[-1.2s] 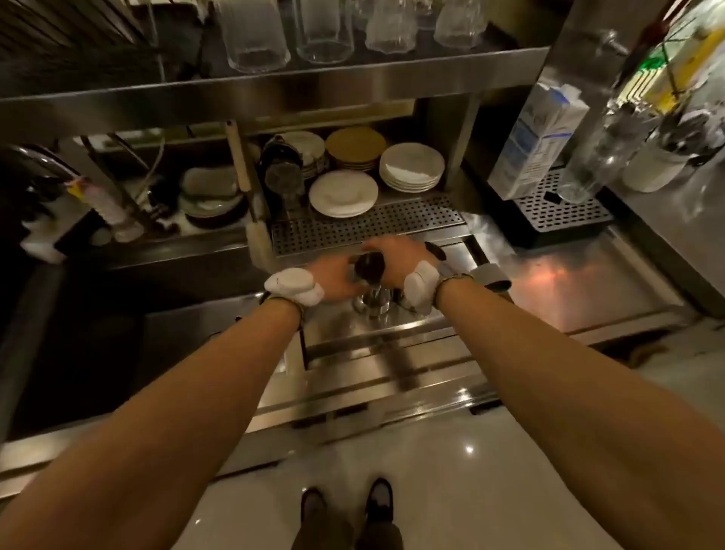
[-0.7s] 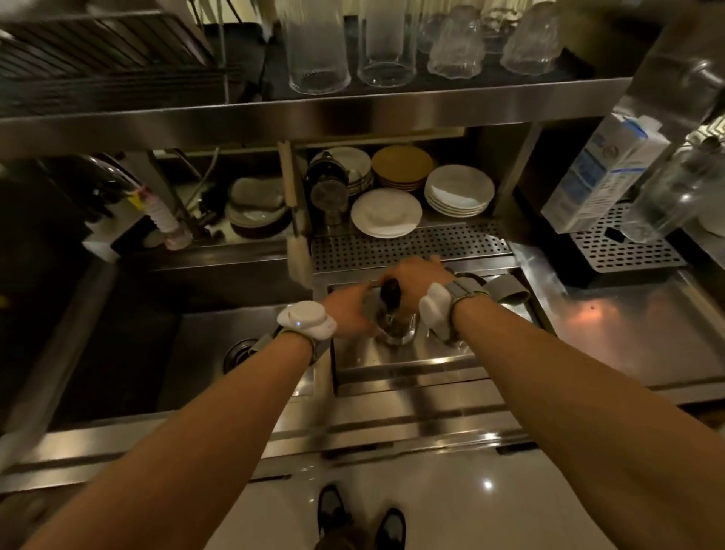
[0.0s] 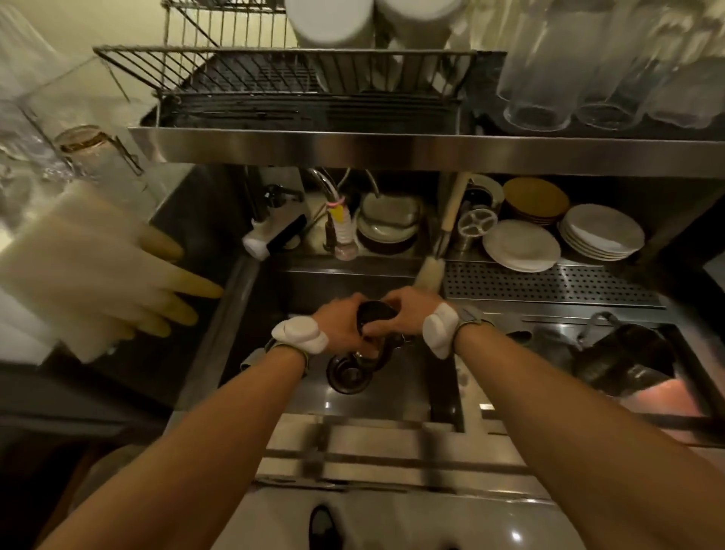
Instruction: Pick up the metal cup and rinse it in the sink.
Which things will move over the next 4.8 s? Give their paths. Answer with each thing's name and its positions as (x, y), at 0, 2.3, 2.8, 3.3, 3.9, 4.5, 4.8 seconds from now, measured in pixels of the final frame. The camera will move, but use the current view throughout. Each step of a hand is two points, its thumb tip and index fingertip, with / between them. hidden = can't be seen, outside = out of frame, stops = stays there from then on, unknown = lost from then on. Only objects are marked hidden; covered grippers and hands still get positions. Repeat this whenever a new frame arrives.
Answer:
small metal cup with handle: (375, 324) (350, 284) (350, 283) (347, 286) (350, 280) (353, 291) (355, 288)
right hand: (363, 334)/(375, 316) (343, 295)/(357, 264) (343, 294)/(358, 263) (341, 301)/(353, 267) (351, 302)/(366, 264) (339, 311)/(359, 277) (339, 307)/(358, 276)

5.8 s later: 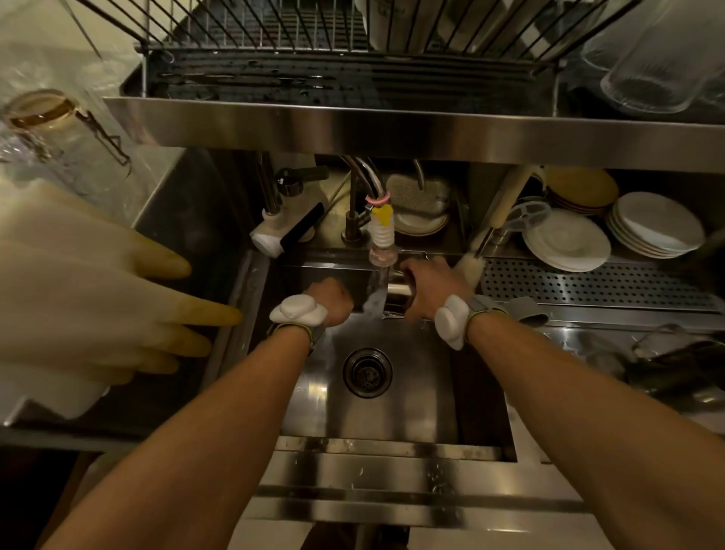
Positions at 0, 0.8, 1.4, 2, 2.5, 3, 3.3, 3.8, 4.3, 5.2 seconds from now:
small metal cup with handle: (398, 291) (384, 298) (371, 288) (382, 288) (381, 282) (359, 284) (348, 287) (344, 291) (378, 294) (388, 297)
left hand: (348, 297)/(346, 301) (377, 323)/(369, 275) (388, 313)/(361, 267) (401, 314)/(375, 268) (400, 307)/(373, 264) (367, 322)/(362, 262) (344, 319)/(350, 265) (329, 314)/(346, 262) (401, 308)/(377, 278) (333, 280)/(334, 295)
right hand: (404, 316)/(401, 265) (384, 328)/(389, 280) (404, 308)/(405, 276) (416, 320)/(414, 304) (419, 318)/(416, 306) (412, 312)/(409, 300) (410, 311)/(409, 297) (408, 311)/(407, 297) (379, 330)/(401, 278) (374, 319)/(388, 274)

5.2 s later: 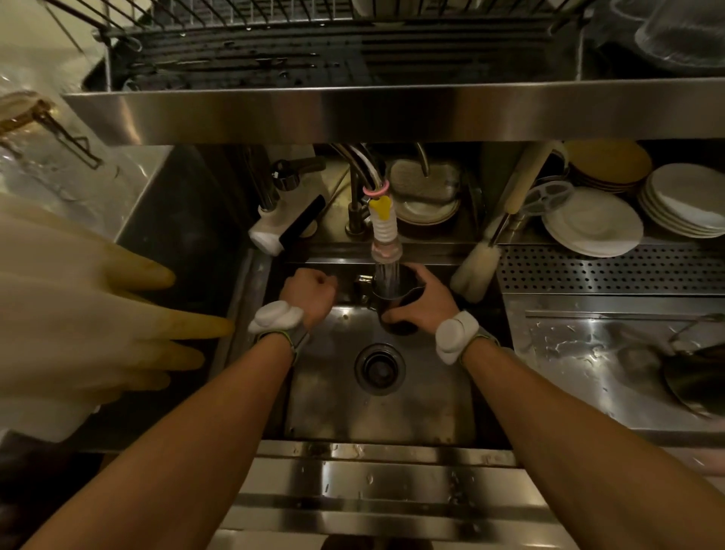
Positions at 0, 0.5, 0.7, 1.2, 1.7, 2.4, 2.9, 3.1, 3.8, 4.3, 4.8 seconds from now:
small metal cup with handle: (395, 294) (386, 297) (404, 291) (413, 291) (417, 298) (400, 295) (381, 292) (383, 280) (369, 286) (387, 282) (393, 287)
left hand: (336, 277)/(338, 294) (353, 317)/(359, 302) (358, 316)/(361, 303) (353, 310)/(358, 309) (345, 314)/(345, 312) (389, 336)/(378, 289) (412, 321)/(381, 273) (413, 303)/(374, 261) (394, 316)/(371, 272) (409, 308)/(384, 264) (412, 317)/(391, 270)
right hand: (381, 318)/(395, 269) (370, 316)/(389, 269) (389, 316)/(408, 267) (409, 321)/(412, 262) (419, 329)/(405, 279) (383, 316)/(400, 266) (394, 288)/(401, 267) (434, 270)/(435, 286) (432, 279)/(428, 303) (440, 277)/(432, 302) (443, 270)/(434, 296)

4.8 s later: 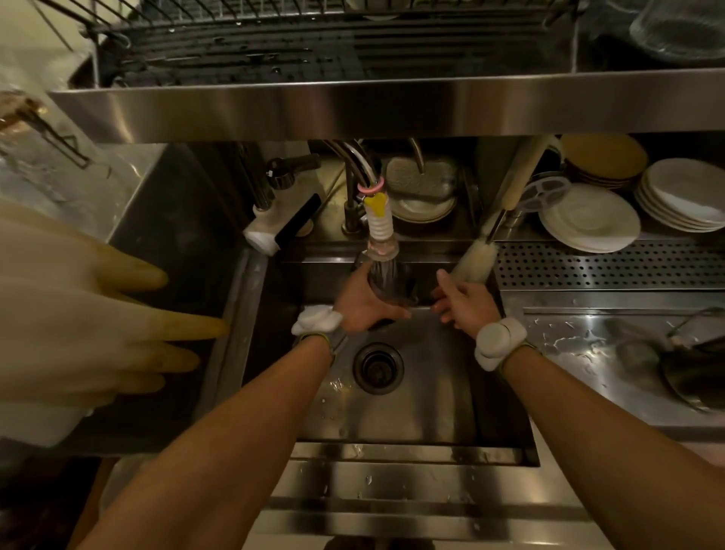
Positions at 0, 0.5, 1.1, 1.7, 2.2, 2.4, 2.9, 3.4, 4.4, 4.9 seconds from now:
small metal cup with handle: (390, 286) (382, 292) (350, 282) (341, 273) (396, 291) (388, 280) (396, 287) (391, 290) (415, 288) (416, 285)
left hand: (409, 316)/(387, 269) (400, 325)/(384, 277) (353, 325)/(347, 271) (332, 278)/(341, 250) (415, 297)/(399, 276) (351, 256)/(352, 285) (342, 266)/(339, 298) (340, 276)/(337, 302) (362, 287)/(352, 295) (358, 292)/(351, 299)
right hand: (440, 268)/(431, 294) (441, 261)/(432, 287) (418, 263)/(415, 287) (419, 259)/(415, 283) (371, 314)/(389, 279) (372, 306)/(394, 260) (381, 314)/(400, 264) (375, 319)/(393, 273) (430, 314)/(421, 257) (427, 297)/(416, 253)

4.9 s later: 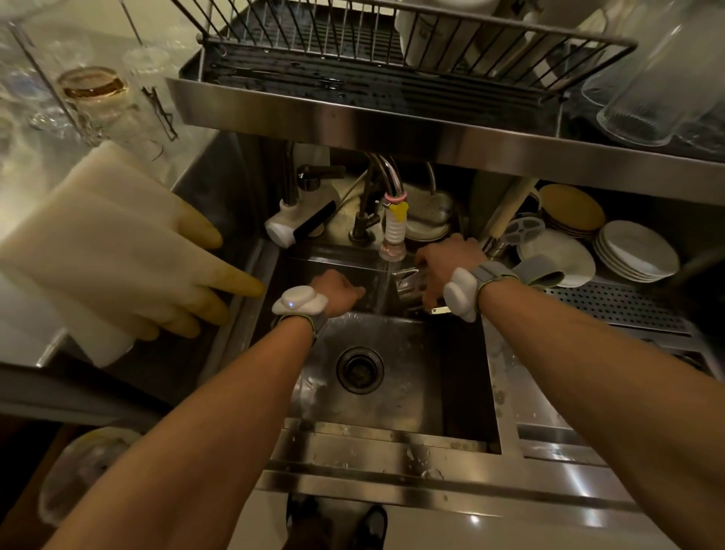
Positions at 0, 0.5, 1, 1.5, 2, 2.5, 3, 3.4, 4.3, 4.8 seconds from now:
small metal cup with handle: (415, 288) (387, 297) (380, 304) (383, 298) (387, 298) (383, 302) (378, 303) (383, 293) (388, 297) (381, 292)
left hand: (365, 287)/(355, 294) (370, 281)/(371, 300) (368, 277)/(364, 281) (365, 257)/(370, 273) (377, 266)/(372, 256) (384, 268)/(389, 283) (375, 258)/(378, 289) (369, 254)/(391, 279) (389, 262)/(400, 279) (359, 259)/(362, 271)
right hand: (424, 298)/(418, 262) (367, 289)/(380, 291) (379, 276)/(390, 293) (394, 270)/(388, 282) (391, 277)/(380, 290) (391, 279)/(377, 292) (392, 263)/(382, 282) (389, 265)/(386, 272) (409, 274)/(409, 285) (365, 273)/(382, 276)

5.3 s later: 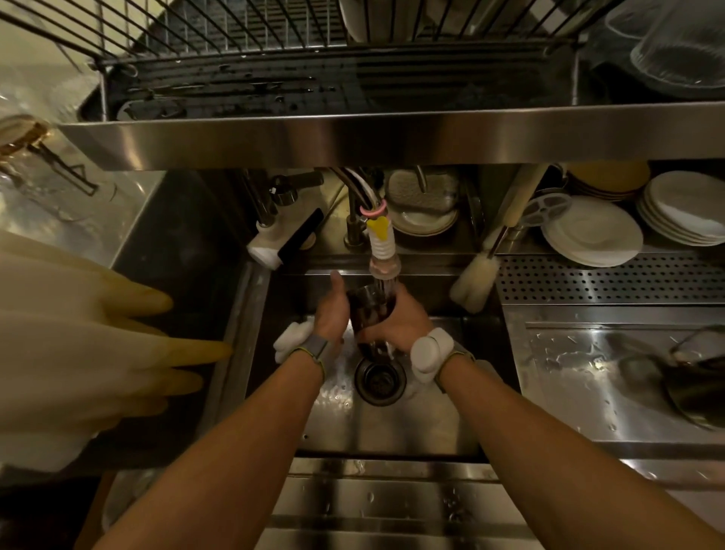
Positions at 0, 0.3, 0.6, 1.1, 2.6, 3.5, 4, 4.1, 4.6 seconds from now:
small metal cup with handle: (373, 314) (382, 311) (382, 313) (400, 302) (380, 307) (390, 305) (390, 307) (391, 308) (399, 308)
left hand: (332, 269)/(348, 291) (334, 270)/(352, 299) (370, 278)/(376, 297) (368, 267)/(377, 290) (343, 284)/(350, 316) (369, 274)/(371, 289) (365, 272)/(378, 304) (357, 270)/(374, 299) (401, 283)/(398, 290)
right hand: (358, 339)/(379, 291) (369, 335)/(388, 286) (382, 279)/(392, 296) (406, 266)/(403, 284) (362, 336)/(385, 284) (370, 308)/(405, 290) (371, 303)/(406, 279) (379, 283)/(402, 284) (412, 260)/(387, 286)

